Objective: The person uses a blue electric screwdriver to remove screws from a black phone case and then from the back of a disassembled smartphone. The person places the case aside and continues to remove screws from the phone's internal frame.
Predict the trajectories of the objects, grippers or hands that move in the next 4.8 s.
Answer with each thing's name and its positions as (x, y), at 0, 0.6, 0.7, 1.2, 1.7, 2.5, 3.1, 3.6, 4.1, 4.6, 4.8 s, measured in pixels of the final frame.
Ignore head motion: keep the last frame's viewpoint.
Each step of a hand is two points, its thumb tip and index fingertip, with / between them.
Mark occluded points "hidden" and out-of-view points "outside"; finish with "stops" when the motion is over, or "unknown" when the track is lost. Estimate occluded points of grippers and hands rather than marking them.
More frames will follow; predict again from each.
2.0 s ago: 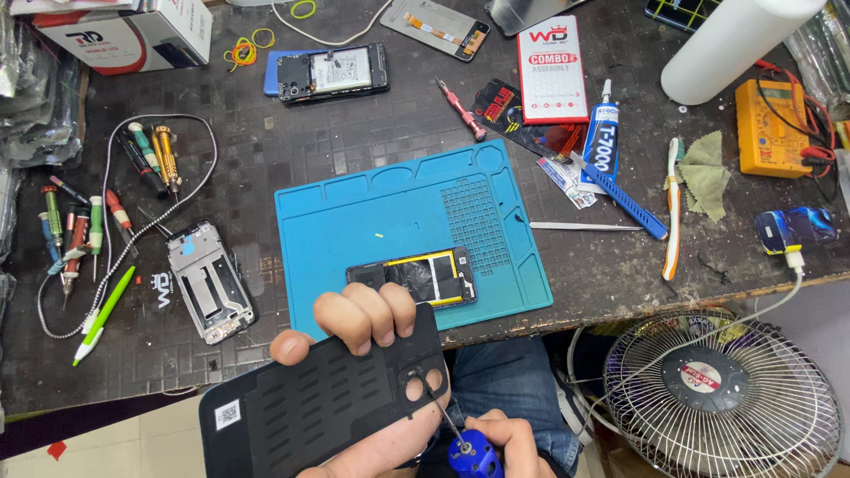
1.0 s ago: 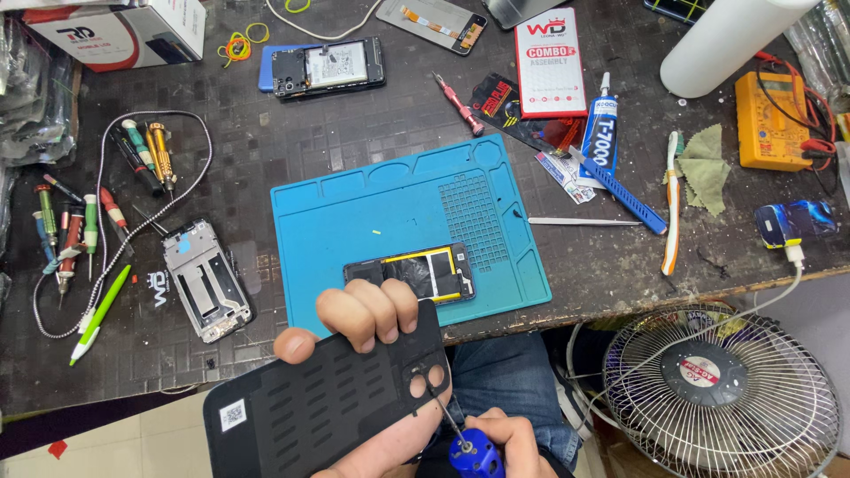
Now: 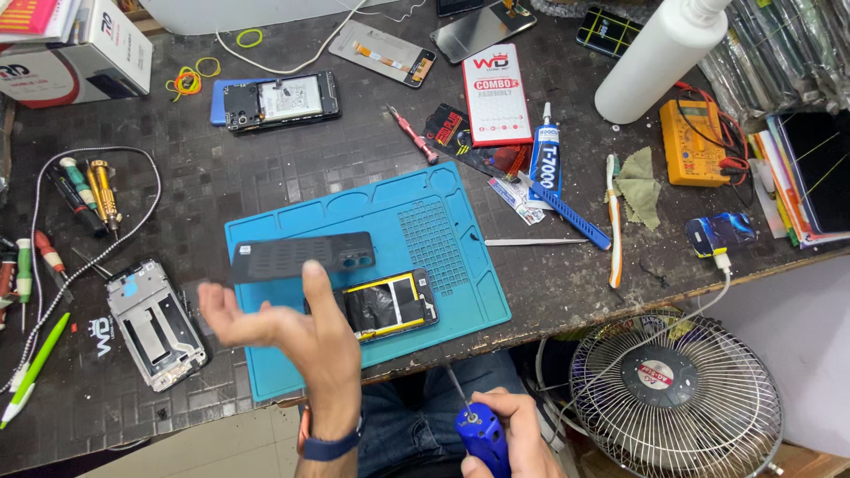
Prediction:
blue electric screwdriver: (483, 438) (488, 397) (486, 395) (488, 406) (463, 396) (429, 369) (429, 398) (421, 390) (426, 427) (437, 433) (430, 420)
blue utility knife: (567, 212) (567, 212) (567, 212) (555, 194) (489, 288) (424, 290) (475, 170) (416, 285) (442, 298) (441, 213) (485, 216)
left hand: (309, 261)/(209, 286) (503, 406)/(497, 360) (499, 402)/(490, 357) (488, 389)/(502, 387) (443, 349)/(474, 366) (400, 317)/(433, 337) (416, 337)/(445, 365) (394, 325)/(424, 349) (397, 350)/(429, 377) (420, 365)/(450, 395) (408, 348)/(439, 373)
right hand: (465, 454)/(481, 400) (506, 420)/(508, 368) (519, 420)/(514, 368) (567, 213)/(569, 194) (499, 301)/(486, 272) (437, 311)/(405, 300) (492, 187)/(444, 166) (436, 300)/(404, 298) (450, 300)/(430, 312) (468, 232)/(423, 216) (480, 223)/(456, 214)

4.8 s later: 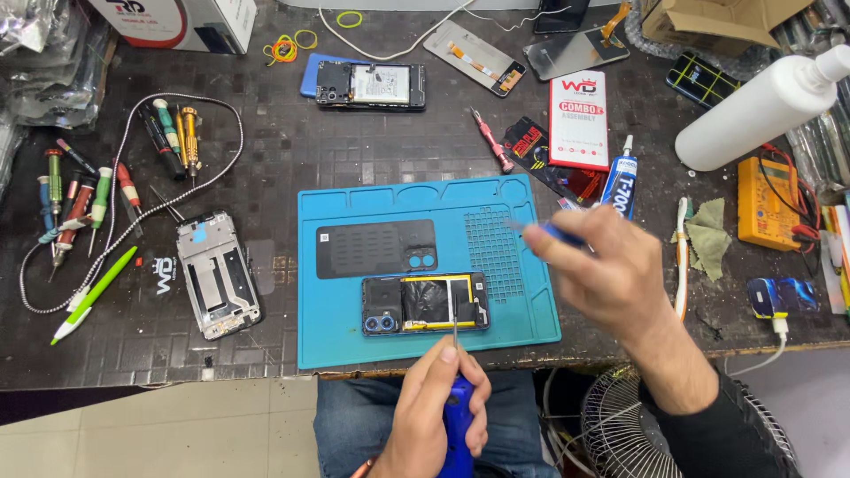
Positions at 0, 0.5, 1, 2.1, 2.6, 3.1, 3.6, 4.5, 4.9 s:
blue electric screwdriver: (458, 422) (467, 421) (471, 425) (518, 467) (485, 452) (498, 409) (555, 427) (599, 443) (604, 428)
black phone back cover: (376, 248) (376, 248) (376, 248) (376, 248) (376, 248) (376, 248) (378, 250) (469, 372) (531, 372)
blue utility knife: (560, 235) (497, 318) (503, 337) (606, 223) stops
left hand: (448, 348)/(472, 379) (459, 350)/(480, 380) (464, 350)/(488, 377) (509, 426)/(513, 459) (490, 399)/(497, 427) (474, 383)/(487, 359) (366, 265)/(316, 229) (454, 341)/(458, 323) (538, 356)/(573, 339)
right hand: (544, 241)/(527, 227) (512, 308)/(488, 294) (524, 328)/(499, 323) (580, 401)/(578, 376) (610, 341)/(601, 304) (492, 450)/(520, 355) (571, 382)/(531, 425) (554, 448)/(572, 424) (563, 425)/(582, 393)

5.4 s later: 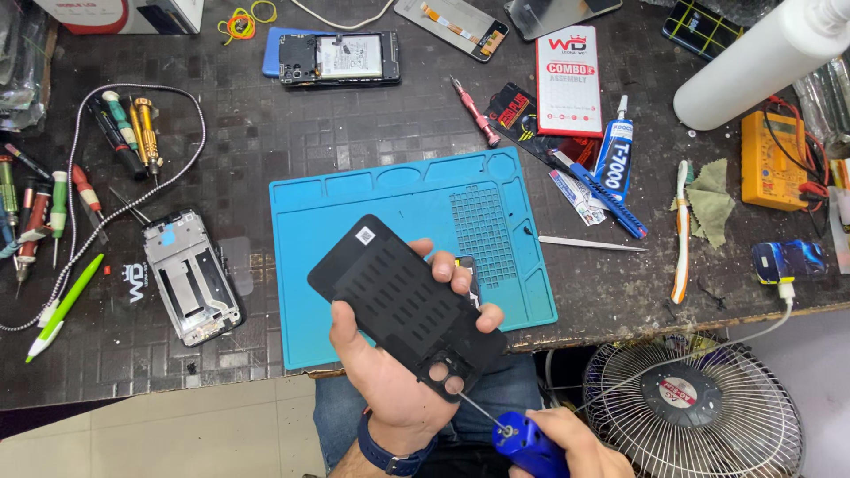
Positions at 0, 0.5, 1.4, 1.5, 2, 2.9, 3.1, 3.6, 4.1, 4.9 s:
blue electric screwdriver: (529, 447) (517, 450) (507, 453) (504, 454) (500, 451) (496, 448) (504, 452) (529, 441) (533, 436) (526, 441)
black phone back cover: (405, 305) (385, 313) (365, 322) (363, 324) (372, 323) (398, 317) (389, 311) (344, 214) (312, 245) (312, 245)
left hand: (333, 301)/(422, 250) (308, 327)/(400, 259) (289, 345)/(371, 265) (287, 350)/(366, 268) (297, 350)/(379, 266) (322, 320)/(419, 249) (309, 314)/(402, 240) (282, 207)/(309, 172) (366, 305)/(388, 281) (389, 302)/(436, 324)
right hand: (512, 456)/(543, 410) (510, 464)/(524, 411) (497, 473)/(507, 409) (494, 472)/(506, 409) (490, 469)/(501, 408) (493, 466)/(497, 404) (496, 471)/(506, 410) (516, 456)/(530, 391) (524, 451)/(532, 388) (515, 456)/(535, 402)

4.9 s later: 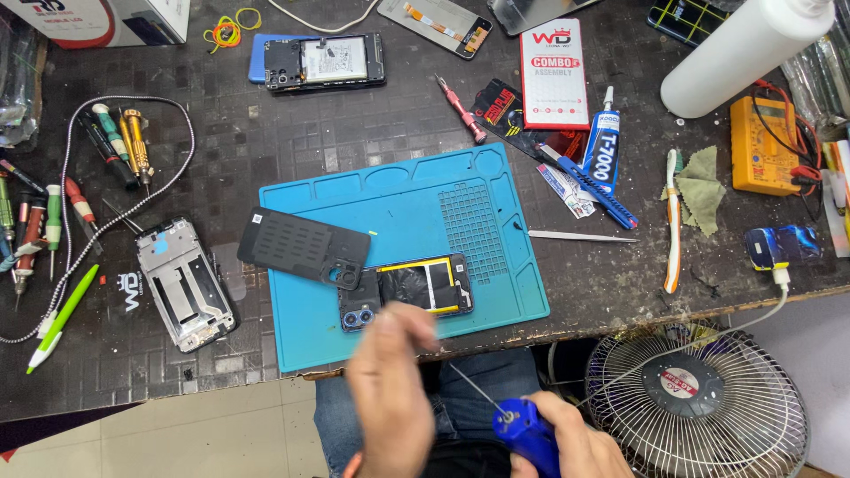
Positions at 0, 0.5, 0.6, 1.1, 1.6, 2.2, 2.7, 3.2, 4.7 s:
blue electric screwdriver: (527, 437) (545, 436) (544, 438) (548, 431) (558, 420) (579, 398) (552, 392) (562, 362) (574, 417)
opened blue smartphone with yellow-edged battery: (405, 292) (405, 292) (405, 292) (413, 291) (414, 292) (446, 326) (459, 346) (430, 371) (474, 430)
left hand: (380, 302)/(428, 323) (271, 272)/(291, 261) (279, 259)/(250, 232) (425, 334)/(414, 253) (419, 338)/(420, 263) (446, 376)/(442, 309) (467, 396)/(459, 330) (442, 422)/(426, 354) outside/(485, 380)
right hand: (517, 452)/(535, 398) (529, 449)/(555, 392) (530, 453)/(552, 394) (541, 445)/(554, 388) (547, 432)/(560, 375) (538, 398)/(565, 372) (518, 372)/(554, 358) (531, 356)/(567, 334) (534, 417)/(546, 381)

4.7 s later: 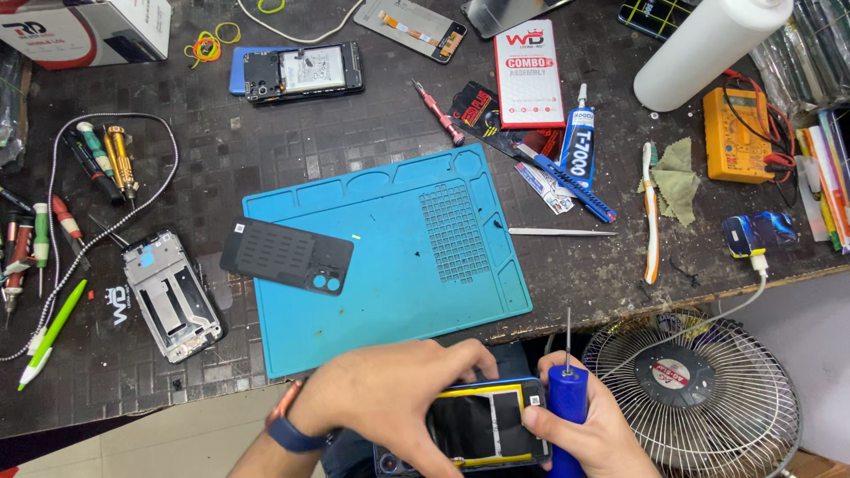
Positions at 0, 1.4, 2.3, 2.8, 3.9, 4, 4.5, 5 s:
blue electric screwdriver: (567, 412) (531, 449) (519, 451) (512, 458) (498, 461) (496, 460) (498, 461) (530, 459)
opened blue smartphone with yellow-edged battery: (465, 428) (407, 306) (387, 311) (369, 328) (350, 357) (353, 357) (340, 356) (341, 319)
left hand: outside/(475, 377) (322, 305)/(405, 240) (299, 325)/(374, 244) (283, 361)/(358, 268) (273, 433)/(336, 297) (275, 433)/(336, 296) (264, 433)/(326, 299) (237, 343)/(336, 248)
right hand: (527, 413)/(539, 377) (507, 458)/(529, 404) (497, 466)/(510, 401) (491, 474)/(502, 410) outside/(491, 411) outside/(490, 410) outside/(491, 412) (513, 471)/(519, 413)

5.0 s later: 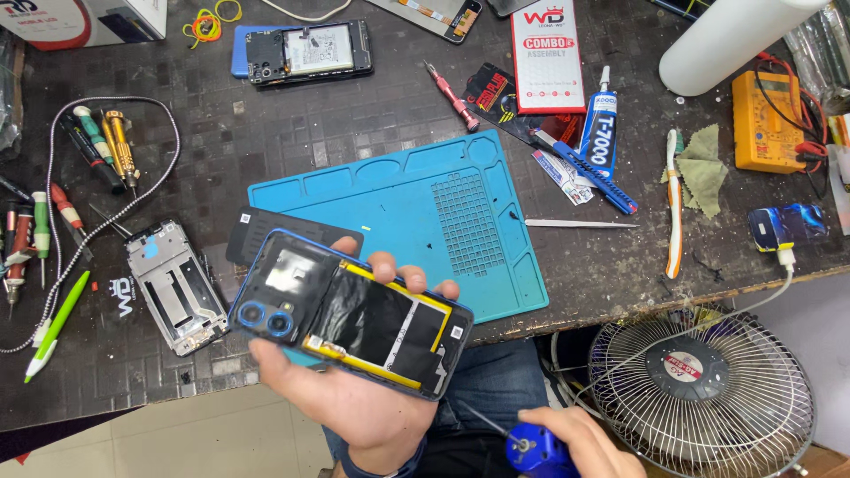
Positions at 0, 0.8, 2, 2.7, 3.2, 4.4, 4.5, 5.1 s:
blue electric screwdriver: (539, 451) (567, 428) (578, 431) (532, 435) (515, 439) (510, 430) (509, 429) (514, 423)
opened blue smartphone with yellow-edged battery: (352, 315) (423, 323) (454, 371) (411, 326) (402, 340) (412, 332) stops
left hand: (246, 340)/(346, 241) (346, 266)/(468, 260) (414, 376)/(419, 279) (291, 376)/(372, 258) (290, 412)/(362, 280) (288, 371)/(384, 272) stops
right hand: (522, 463)/(528, 406) (562, 439)/(556, 389) (537, 432)/(556, 403) (509, 435)/(538, 393) (496, 445)/(520, 397) (499, 435)/(509, 394) (499, 433)/(510, 393) (505, 426)/(516, 387)

